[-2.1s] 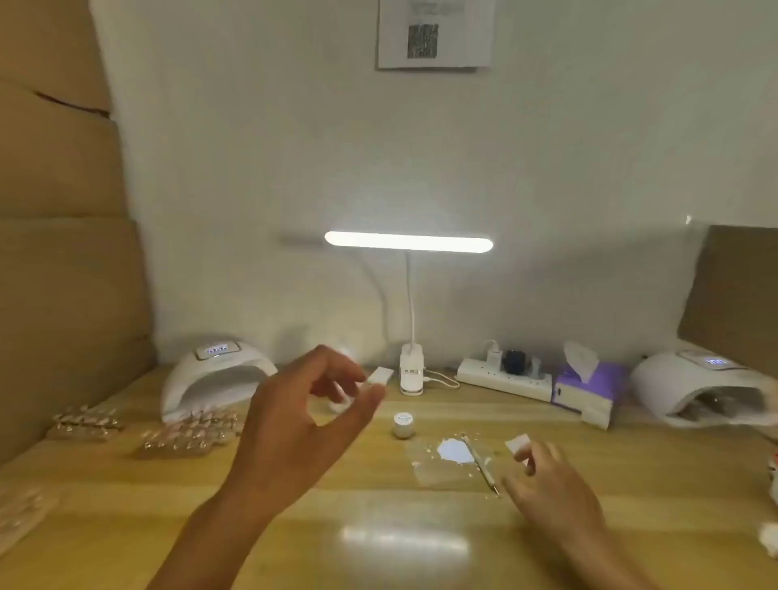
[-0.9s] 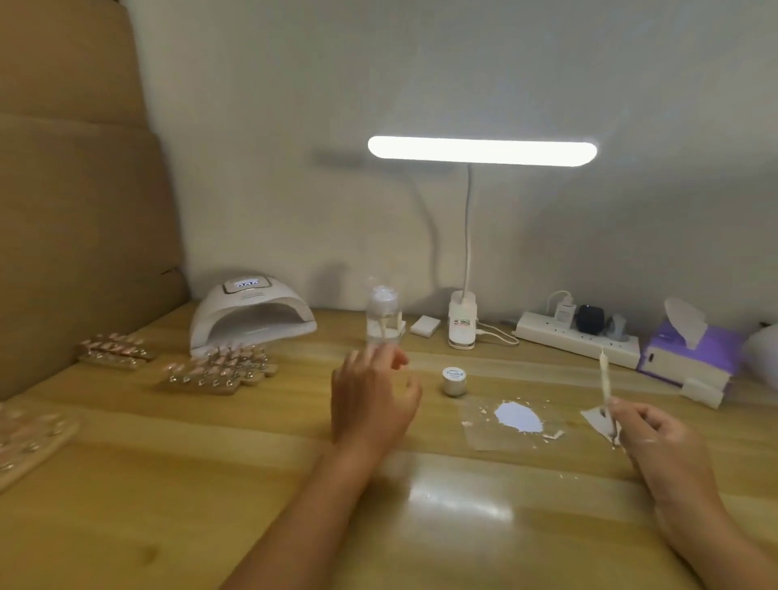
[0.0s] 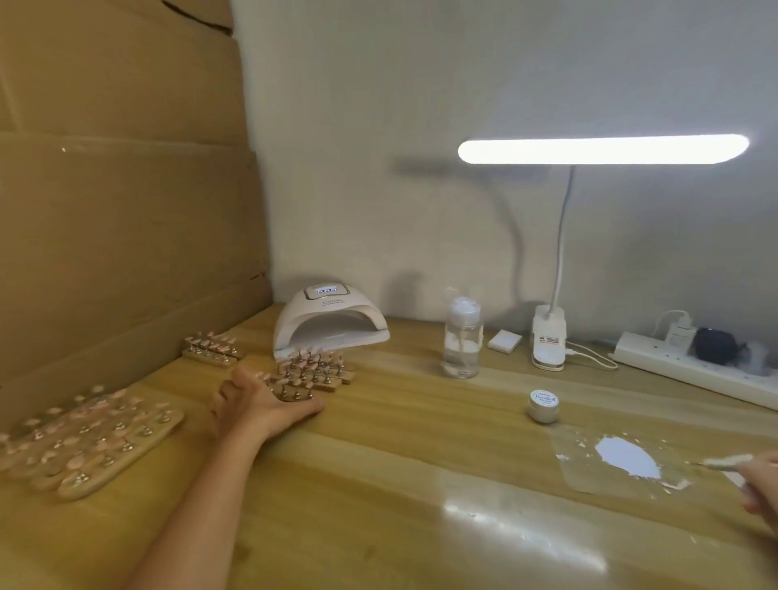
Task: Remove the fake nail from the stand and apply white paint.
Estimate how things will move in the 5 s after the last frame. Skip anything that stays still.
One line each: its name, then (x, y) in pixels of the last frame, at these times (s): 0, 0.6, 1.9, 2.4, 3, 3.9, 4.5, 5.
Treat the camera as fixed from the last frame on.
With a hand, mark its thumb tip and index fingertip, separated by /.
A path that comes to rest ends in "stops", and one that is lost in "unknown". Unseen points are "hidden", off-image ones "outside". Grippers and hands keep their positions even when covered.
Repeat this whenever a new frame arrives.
cream double-ended dotting tool: (768, 444) (771, 441) (748, 444) (732, 449) (723, 446) (710, 454) (692, 431) (732, 444)
wooden nail display stand: (364, 405) (554, 453) (539, 441) (542, 437) (532, 423) stops
pink fake nail on metal peg: hidden (512, 407) (484, 409) (490, 413) (487, 408) (618, 475) (613, 471) (610, 470)

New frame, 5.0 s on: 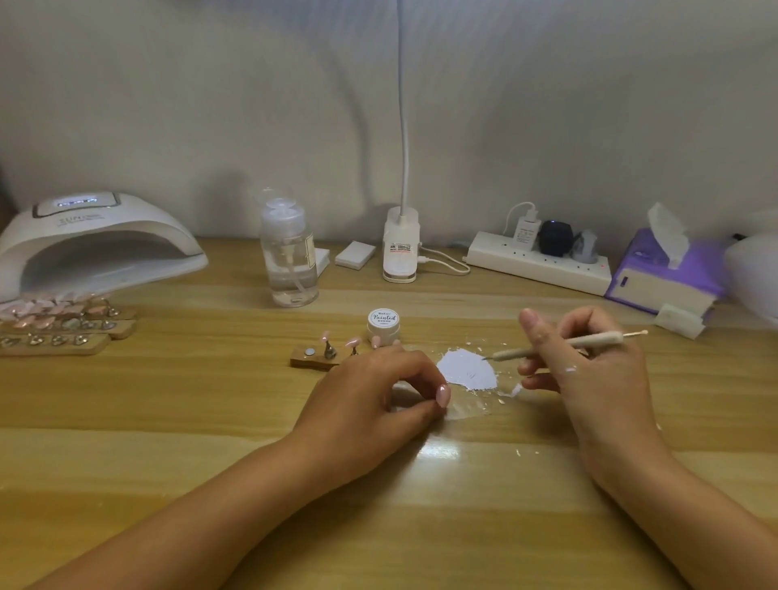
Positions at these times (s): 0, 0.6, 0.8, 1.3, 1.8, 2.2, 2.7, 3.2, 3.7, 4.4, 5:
cream double-ended dotting tool: (562, 346) (536, 367) (534, 366) (536, 345) (565, 339) (551, 379) (546, 381) (545, 381) (545, 381) (563, 370) (571, 378)
right hand: (527, 311)/(554, 335) (500, 346)/(523, 370) (499, 344)/(520, 370) (488, 339)/(493, 359) (500, 322)/(510, 332) (479, 372)/(508, 384) (475, 375)/(503, 386) (471, 375)/(501, 389) (473, 375)/(501, 385) (497, 367)/(515, 375) (484, 353)/(523, 379)

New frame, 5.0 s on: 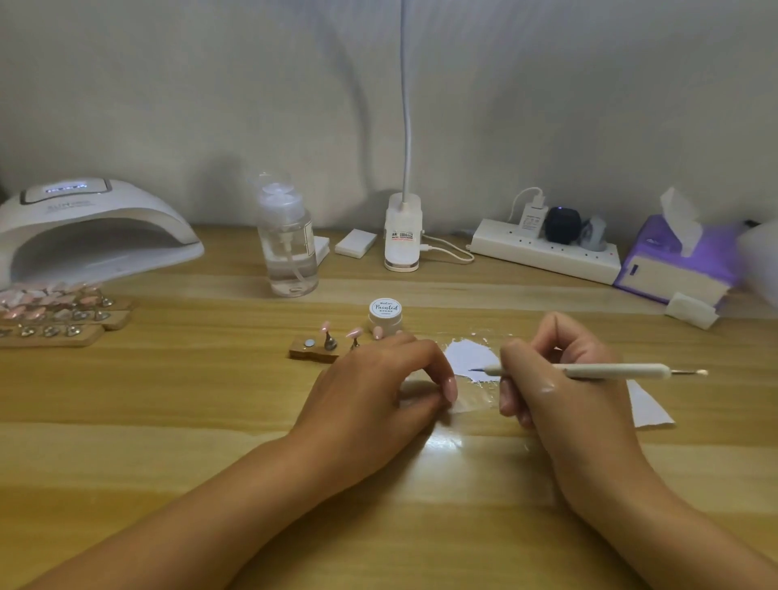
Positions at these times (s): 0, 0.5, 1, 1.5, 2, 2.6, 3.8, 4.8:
cream double-ended dotting tool: (583, 371) (555, 380) (556, 378) (588, 365) (556, 367) (557, 384) (594, 378) (582, 335)
right hand: (491, 344)/(532, 372) (478, 372)/(509, 385) (478, 369)/(510, 383) (511, 348)/(532, 363) (493, 361)/(514, 371) (482, 382)/(501, 389) (507, 314)/(537, 358) (558, 286)/(586, 326)

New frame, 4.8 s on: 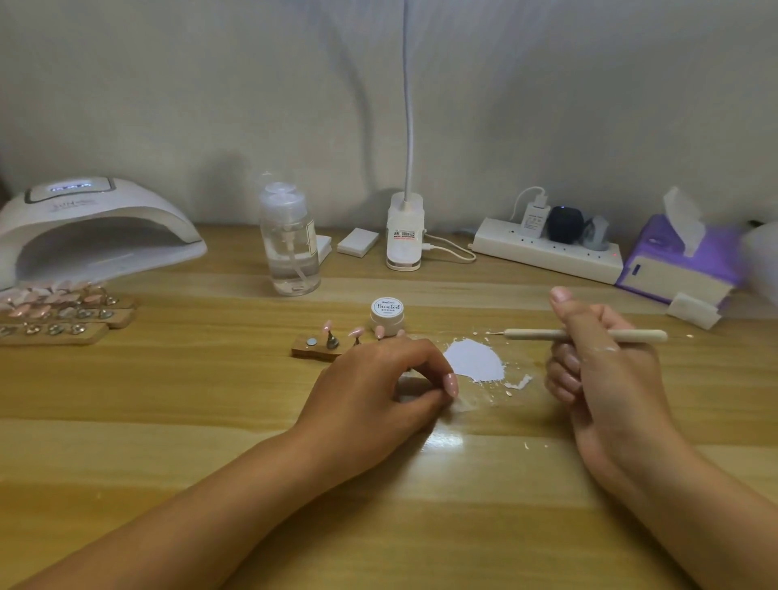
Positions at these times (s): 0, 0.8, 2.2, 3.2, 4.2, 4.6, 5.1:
cream double-ended dotting tool: (583, 335) (563, 358) (555, 379) (554, 380) (561, 368) (588, 359) (557, 379)
right hand: (560, 286)/(587, 325) (509, 338)/(532, 353) (480, 363)/(509, 377) (481, 362)/(505, 375) (498, 355)/(523, 372) (514, 325)/(541, 349) (485, 370)/(512, 378)

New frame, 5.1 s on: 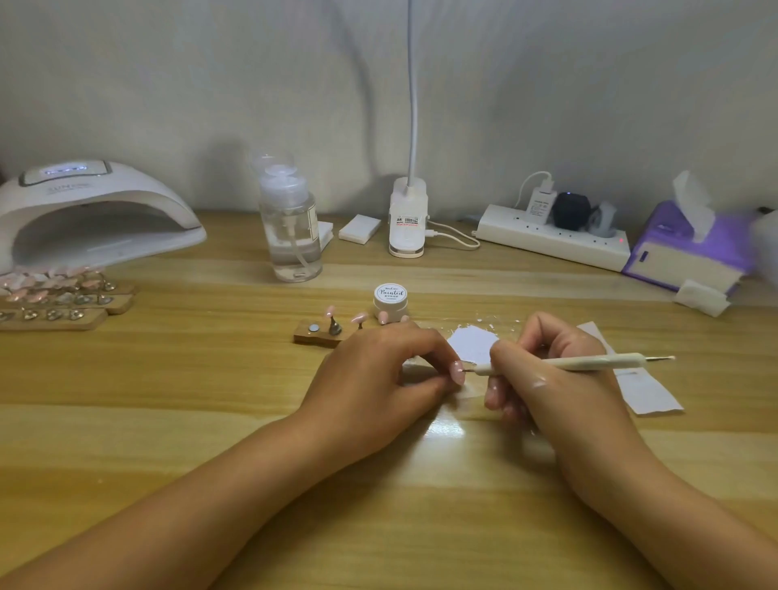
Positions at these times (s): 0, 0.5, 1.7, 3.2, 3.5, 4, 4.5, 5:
cream double-ended dotting tool: (565, 364) (566, 364) (600, 347) (565, 366) stops
right hand: (491, 355)/(518, 363) (491, 353)/(521, 362) (524, 327)/(549, 343) (495, 368)/(512, 376) (496, 368)/(513, 376) (495, 307)/(510, 341) (484, 357)/(515, 369) (486, 360)/(516, 375)

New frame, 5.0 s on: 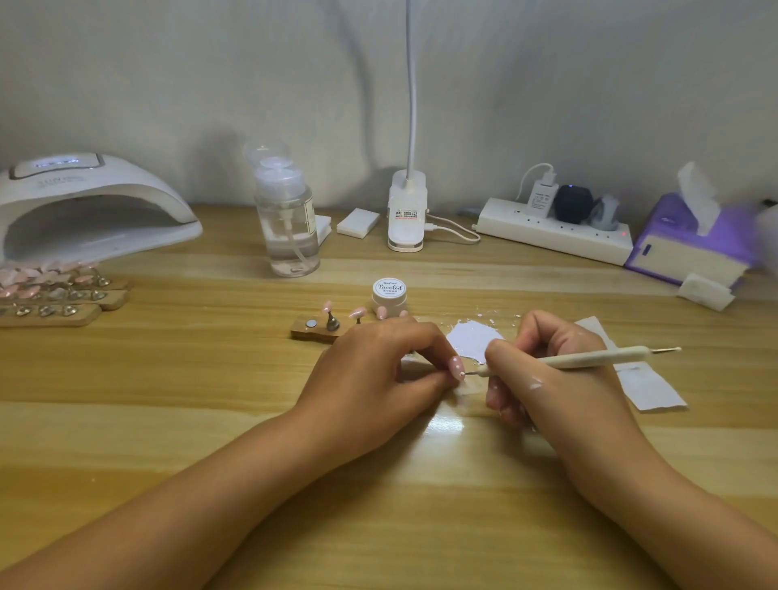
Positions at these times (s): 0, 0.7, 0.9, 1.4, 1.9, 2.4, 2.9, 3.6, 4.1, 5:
cream double-ended dotting tool: (569, 361) (568, 361) (569, 361) (593, 357) (565, 326) (611, 339) (589, 359) (582, 348) (571, 351) (559, 322)
pink fake nail on metal peg: (457, 367) (457, 368) (457, 369) (459, 370) (458, 371) (460, 370) (458, 371) (441, 342) (291, 303) (302, 311)
left hand: (460, 368)/(463, 372) (461, 367)/(463, 370) (461, 369)/(461, 374) (459, 370)/(463, 374) (454, 371)/(466, 374) (460, 372)/(466, 371) (458, 371)/(465, 375) (435, 350)/(443, 351) (303, 315)/(297, 310) (336, 321)/(329, 309)
right hand: (486, 356)/(517, 371) (486, 356)/(514, 374) (488, 355)/(514, 371) (505, 335)/(552, 360) (513, 309)/(515, 331) (531, 281)/(548, 306) (502, 333)/(536, 352) (505, 310)/(520, 324) (499, 318)/(509, 333) (500, 314)/(505, 335)

